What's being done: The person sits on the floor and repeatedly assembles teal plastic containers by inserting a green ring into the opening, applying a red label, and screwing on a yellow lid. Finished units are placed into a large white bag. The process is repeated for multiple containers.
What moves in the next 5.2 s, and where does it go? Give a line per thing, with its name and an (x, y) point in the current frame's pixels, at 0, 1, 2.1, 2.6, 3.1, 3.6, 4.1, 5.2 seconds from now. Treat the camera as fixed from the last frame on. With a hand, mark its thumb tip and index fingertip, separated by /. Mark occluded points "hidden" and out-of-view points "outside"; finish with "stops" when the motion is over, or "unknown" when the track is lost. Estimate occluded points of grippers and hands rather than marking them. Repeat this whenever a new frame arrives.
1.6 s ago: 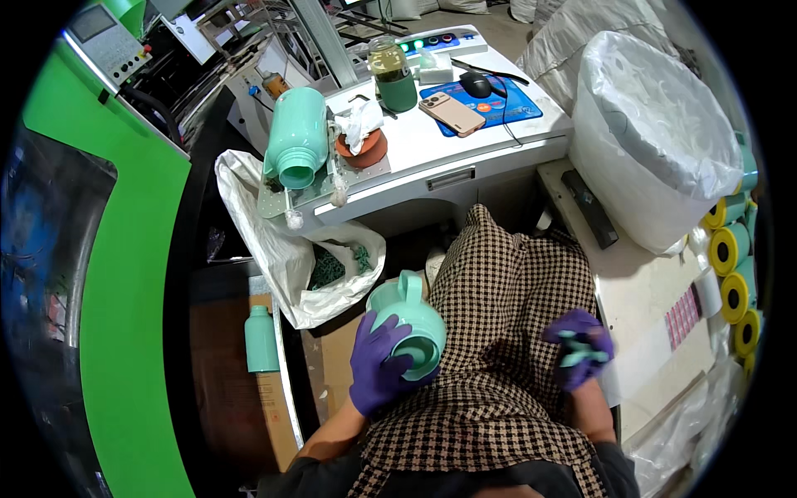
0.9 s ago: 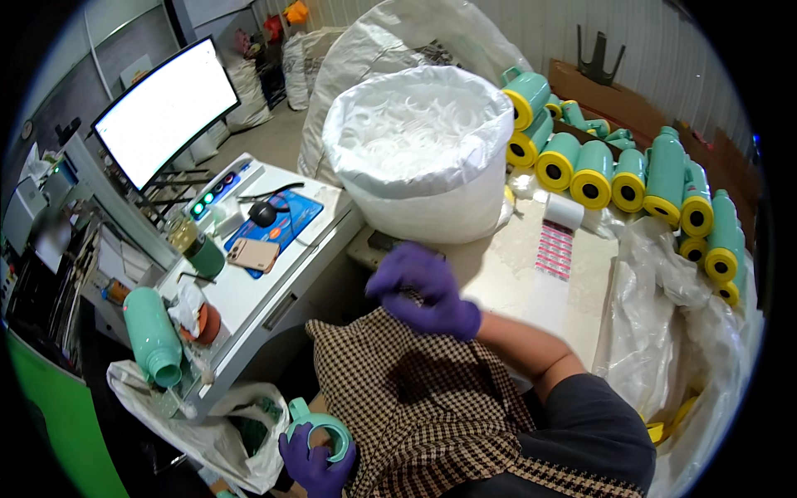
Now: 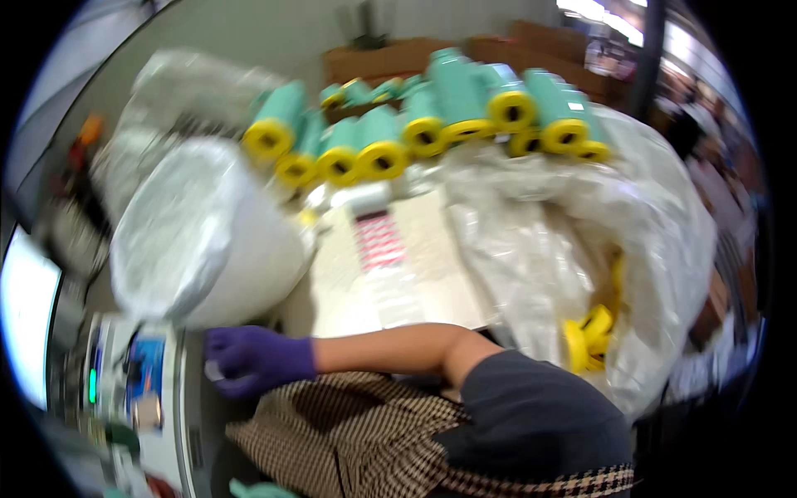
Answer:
teal plastic jug with handle: (264, 491) outside outside outside (271, 462) (288, 458) (296, 458) outside
small red label sticker: hidden hidden hidden hidden hidden (366, 272) (255, 449) hidden
left hand: (303, 487)/(261, 483) (308, 492)/(255, 490) (305, 492)/(252, 490) outside/(284, 486) (362, 486)/(343, 479) (382, 478)/(384, 465) (386, 474)/(389, 458) unknown
right hand: (221, 378)/(228, 368) outside outside (338, 496)/outside (386, 260)/(383, 249) (375, 272)/(372, 265) (248, 441)/(253, 433) outside

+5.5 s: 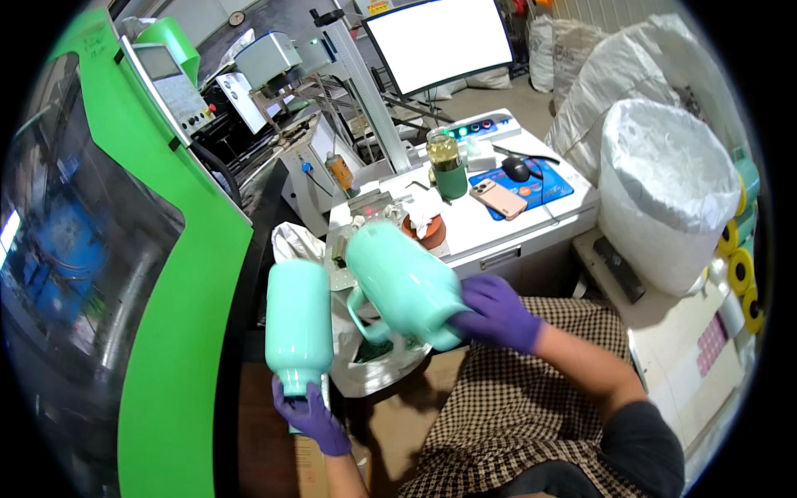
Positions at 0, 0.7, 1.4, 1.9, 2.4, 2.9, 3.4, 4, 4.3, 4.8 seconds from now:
teal plastic jug with handle: (299, 324) (361, 216) hidden hidden (369, 215) stops
teal plastic jug with handle: (406, 284) (568, 393) (594, 402) (580, 384) (546, 379) (529, 366) (544, 373) (554, 360) (573, 356) (563, 369)
round yellow lid: hidden hidden hidden hidden hidden (660, 351) (646, 336) (622, 343) (620, 349) (604, 391)
left hand: (307, 387)/(277, 381) (386, 248)/(359, 231) (550, 418)/(568, 346) (546, 379)/(546, 317) (495, 350)/(493, 325) (443, 361)/(458, 352) (455, 363)/(470, 358) (470, 359)/(476, 349) (462, 362)/(464, 348) (455, 336)/(481, 325)
right hand: (460, 328)/(453, 315) (598, 415)/(605, 388) (636, 486)/(640, 484) unknown

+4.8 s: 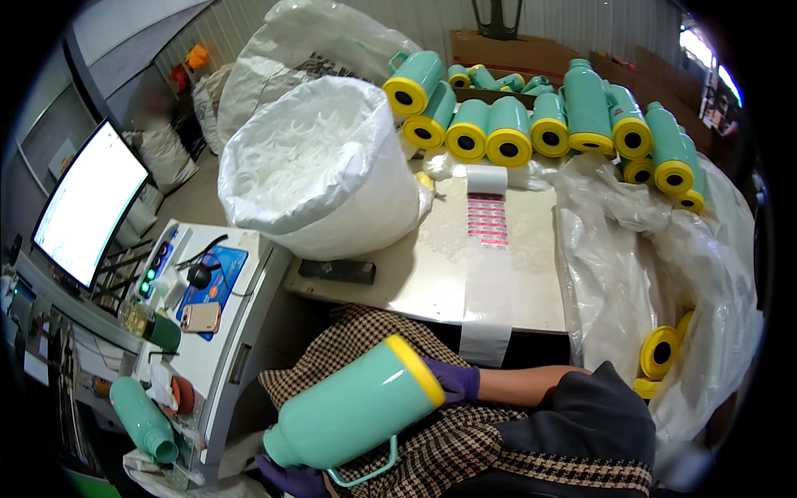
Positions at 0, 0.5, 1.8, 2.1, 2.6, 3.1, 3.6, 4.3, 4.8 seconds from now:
teal plastic jug with handle: (351, 406) (515, 60) hidden hidden hidden hidden hidden hidden hidden
teal plastic jug with handle: outside outside outside outside (307, 484) (285, 461) (284, 469) (286, 472) (308, 494)
round yellow lid: (416, 369) (551, 109) hidden hidden hidden hidden hidden hidden hidden
small teal plastic sprue: hidden hidden hidden hidden hidden (310, 451) hidden hidden (349, 454)
left hand: (265, 456)/(272, 430) (320, 417)/(322, 407) outside outside outside (347, 458)/(278, 447) (357, 458)/(319, 444) (362, 452)/(330, 437) (352, 476)/(309, 477)
right hand: (411, 382)/(386, 366) (538, 104)/(514, 92) (363, 410)/(352, 410) (359, 410)/(351, 413) (357, 456)/(311, 399) (347, 472)/(289, 423) (369, 457)/(347, 457) (365, 449)/(354, 445) (335, 464)/(321, 463)

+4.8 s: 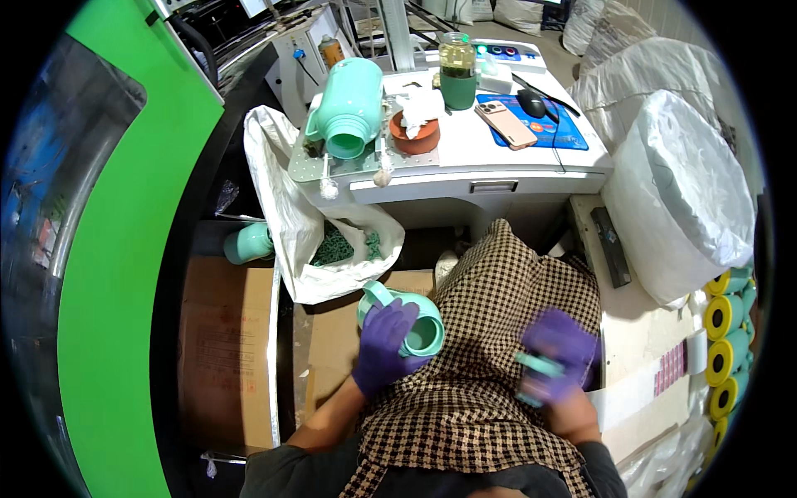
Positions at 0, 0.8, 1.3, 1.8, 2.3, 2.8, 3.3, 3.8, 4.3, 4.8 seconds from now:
teal plastic jug with handle: (405, 321) (420, 309) (412, 311) (417, 312) (422, 300) (440, 298) (445, 295) (437, 290) (456, 289) (493, 295)
translucent white sealing ring: hidden hidden hidden hidden (717, 187) (491, 317) (457, 308) hidden hidden hidden
left hand: (432, 350)/(417, 310) (442, 338)/(429, 284) (436, 338)/(425, 288) (440, 335)/(428, 288) (435, 322)/(416, 266) (449, 324)/(434, 270) (458, 326)/(449, 274) (462, 325)/(461, 283) (467, 330)/(467, 289) (439, 368)/(455, 373)
right hand: (509, 360)/(510, 347) (697, 177)/(701, 165) (674, 179)/(672, 161) (661, 172)/(661, 171) (718, 180)/(715, 183) (495, 333)/(496, 322) (462, 341)/(466, 318) (458, 332)/(448, 314) (466, 346)/(466, 329) (657, 389)/(664, 388)

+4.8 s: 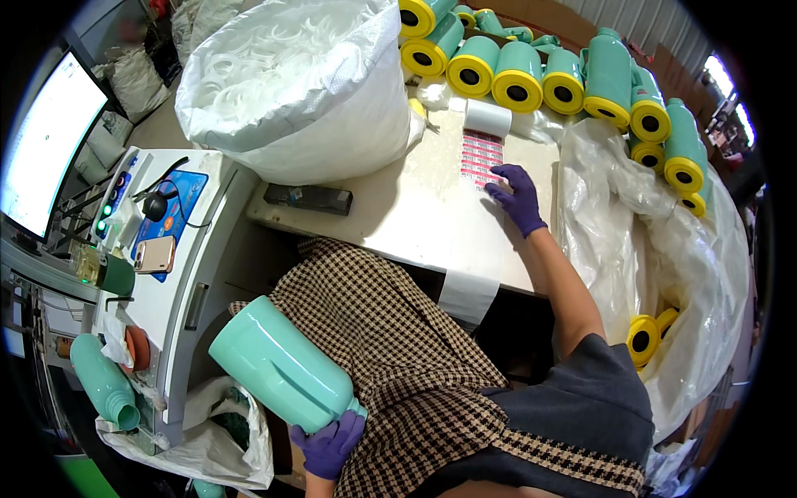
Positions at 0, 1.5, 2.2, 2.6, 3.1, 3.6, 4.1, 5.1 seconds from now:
teal plastic jug with handle: (103, 380) (103, 380) (209, 439) (340, 367) (325, 378) (301, 371) (295, 371) (324, 357)
teal plastic jug with handle: (284, 366) (248, 420) (138, 477) (105, 385) stops
round yellow lid: (641, 340) (641, 340) (641, 340) (641, 340) (641, 340) (641, 340) (635, 331) (386, 225)
left hand: (346, 428)/(355, 417) (311, 460)/(260, 454) (196, 493)/outside (141, 389)/(121, 406) (156, 393)/(117, 410) (279, 398)/(235, 368) (216, 394)/(213, 378) (250, 419)/(257, 397)
right hand: (488, 186)/(492, 175) (219, 304)/(199, 272) (295, 405)/(272, 405) (407, 354)/(402, 323) (388, 374)/(371, 344) (492, 311)/(489, 285) (637, 319)/(641, 301) (396, 243)/(394, 206)

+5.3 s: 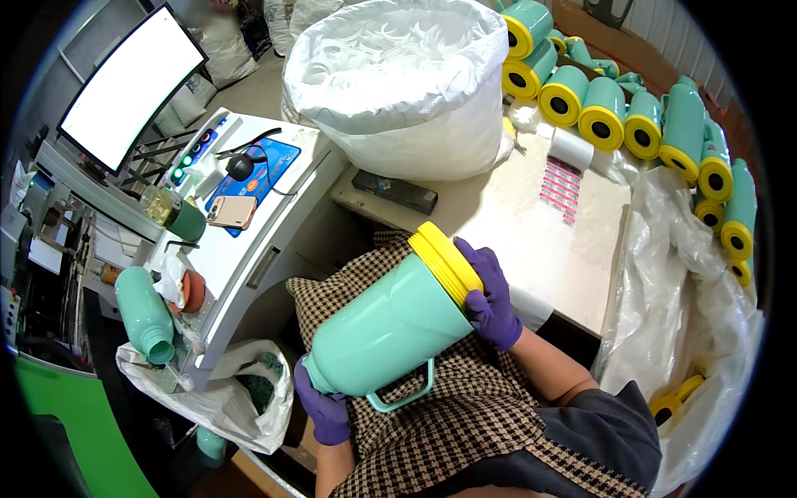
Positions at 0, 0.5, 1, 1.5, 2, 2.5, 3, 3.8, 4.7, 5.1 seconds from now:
teal plastic jug with handle: (386, 330) (365, 347) (361, 360) (624, 38) (647, 70) hidden hidden hidden hidden hidden
teal plastic jug with handle: (210, 446) (210, 446) (210, 446) (210, 446) (210, 446) (210, 446) (210, 446) (220, 459) (281, 400) (290, 404)
round yellow lid: (447, 265) (428, 302) (439, 307) (596, 74) (647, 50) hidden hidden hidden hidden hidden
small teal plastic sprue: hidden hidden hidden hidden hidden hidden hidden hidden (330, 388) (314, 410)
left hand: (296, 370)/(311, 355) (291, 388)/(298, 370) (275, 386)/(261, 360) (337, 353)/(336, 340) (368, 356)/(366, 347) (367, 359)/(364, 348) (264, 453)/(258, 450) (229, 463)/(225, 461) (349, 392)/(302, 372) (341, 398)/(290, 385)
right hand: (464, 293)/(461, 242) (459, 336)/(441, 288) (450, 320)/(425, 298) (629, 105)/(593, 84) (388, 252)/(351, 239) (375, 313)/(364, 301) (375, 292)/(363, 293) (375, 296)/(373, 297) (331, 376)/(308, 364) (344, 420)/(316, 403)

